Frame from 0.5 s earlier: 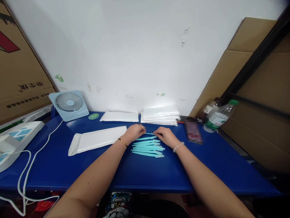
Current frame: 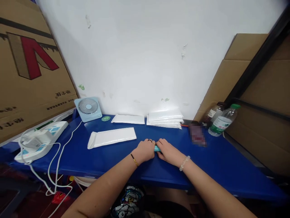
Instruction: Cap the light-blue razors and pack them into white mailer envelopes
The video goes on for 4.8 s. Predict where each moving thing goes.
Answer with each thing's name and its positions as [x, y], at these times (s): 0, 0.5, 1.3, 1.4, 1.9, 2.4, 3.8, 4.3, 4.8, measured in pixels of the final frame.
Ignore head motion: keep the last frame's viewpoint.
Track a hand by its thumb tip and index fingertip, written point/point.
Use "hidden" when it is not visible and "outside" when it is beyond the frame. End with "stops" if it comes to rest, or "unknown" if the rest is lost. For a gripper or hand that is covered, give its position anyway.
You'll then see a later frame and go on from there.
white mailer envelope: [112, 137] [112, 137] [110, 139] [112, 137] [139, 126] [153, 143] [156, 135] [139, 124] [161, 116]
bunch of light-blue razors: [156, 148] [161, 147] [187, 154] [182, 156] [178, 149] [184, 148] hidden hidden hidden
left hand: [153, 151]/[154, 147] [163, 153]/[162, 151] [137, 143]/[135, 132] [126, 136]/[123, 129] [131, 124]/[131, 121] [153, 157]/[157, 129] [156, 134]/[157, 126] [139, 119]/[140, 116] [128, 118]/[126, 117]
right hand: [159, 152]/[157, 148] [161, 146]/[157, 135] [177, 148]/[177, 155] [175, 149]/[174, 152] [167, 145]/[169, 140] [171, 144]/[180, 149] [165, 113]/[161, 107] [146, 106]/[149, 110] [168, 118]/[164, 114]

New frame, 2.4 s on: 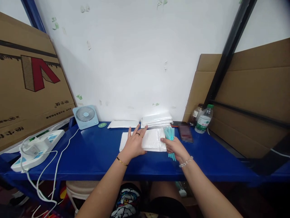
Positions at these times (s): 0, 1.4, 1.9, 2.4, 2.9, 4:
white mailer envelope: [146, 140] [148, 133] [133, 126] [153, 119] [157, 120] [157, 120]
white mailer envelope: [124, 124] [124, 124] [124, 124] [122, 123] [141, 131] [121, 114]
left hand: [146, 153]/[148, 128] [147, 130]/[148, 125] [133, 121]/[134, 119] [124, 122]/[121, 122] [138, 125]/[135, 126] [123, 100]/[120, 96]
right hand: [160, 138]/[167, 143] [151, 111]/[149, 108] [138, 110]/[141, 113] [159, 120]/[155, 117] [150, 131]/[146, 129] [144, 145]/[142, 136]

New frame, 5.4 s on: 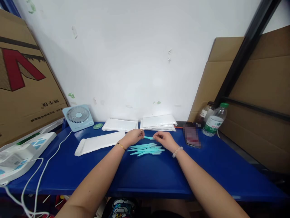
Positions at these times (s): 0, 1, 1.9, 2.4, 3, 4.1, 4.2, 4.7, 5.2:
left hand: [143, 137]/[143, 137] [142, 138]/[142, 139] [143, 141]/[144, 136] [145, 140]/[144, 142] [142, 141]/[143, 138] [143, 140]/[143, 139] [144, 139]/[144, 138] [142, 140]/[143, 137] [148, 141]/[148, 140]
right hand: [155, 137]/[153, 137] [158, 140]/[160, 140] [153, 143]/[154, 143] [153, 142]/[155, 142] [158, 143]/[159, 142] [152, 150]/[154, 149] [152, 149]/[154, 148] [160, 143]/[161, 141] [158, 145]/[160, 145]

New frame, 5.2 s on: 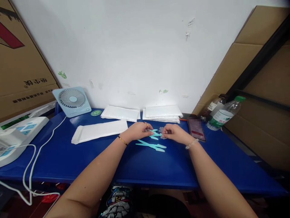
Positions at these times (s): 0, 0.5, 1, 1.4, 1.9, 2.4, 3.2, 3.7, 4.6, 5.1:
left hand: [152, 132]/[152, 131] [145, 130]/[145, 130] [150, 134]/[150, 123] [152, 134]/[151, 133] [150, 136]/[150, 125] [153, 133]/[150, 135] [149, 124]/[147, 126] [151, 125]/[148, 127] [149, 136]/[148, 133] [145, 135]/[144, 137]
right hand: [162, 136]/[164, 136] [164, 133]/[165, 132] [162, 147]/[163, 146] [162, 135]/[164, 136] [161, 153]/[161, 147] [161, 134]/[161, 135] [168, 121]/[166, 121] [165, 122]/[164, 121] [166, 139]/[165, 138] [164, 137]/[163, 137]

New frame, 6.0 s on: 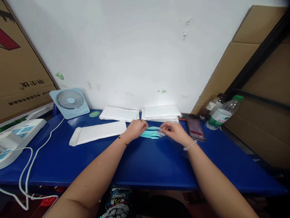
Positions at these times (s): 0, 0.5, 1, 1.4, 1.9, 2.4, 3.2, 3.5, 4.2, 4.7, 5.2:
left hand: [146, 127]/[146, 130] [144, 126]/[145, 128] [148, 136]/[148, 136] [150, 130]/[149, 132] [150, 125]/[148, 127] [149, 125]/[149, 126] [149, 125]/[148, 126] [151, 128]/[150, 128] [149, 136]/[149, 131] [149, 129]/[148, 131] [152, 131]/[154, 130]
right hand: [162, 129]/[161, 130] [164, 133]/[162, 134] [165, 134]/[164, 136] [165, 129]/[164, 129] [166, 125]/[166, 126] [161, 127]/[160, 128] [165, 127]/[164, 127] [160, 128]/[159, 128] [165, 133]/[164, 135] [164, 129]/[162, 130] [160, 132]/[158, 133]

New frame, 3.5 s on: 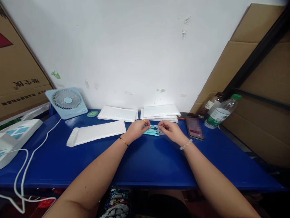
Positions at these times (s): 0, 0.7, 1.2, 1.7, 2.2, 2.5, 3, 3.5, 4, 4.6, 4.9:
left hand: [150, 127]/[149, 127] [148, 135]/[148, 131] [148, 128]/[147, 131] [152, 131]/[153, 130] [146, 134]/[146, 132] [145, 129]/[144, 131] [148, 125]/[146, 127] [149, 126]/[147, 130] [146, 132]/[146, 129] [146, 124]/[145, 126] [147, 125]/[145, 127]
right hand: [160, 127]/[158, 128] [164, 133]/[163, 134] [163, 129]/[162, 130] [159, 132]/[157, 133] [161, 131]/[157, 131] [162, 127]/[158, 128] [164, 123]/[163, 122] [161, 126]/[158, 126] [162, 132]/[161, 132] [165, 124]/[163, 123] [165, 124]/[164, 122]

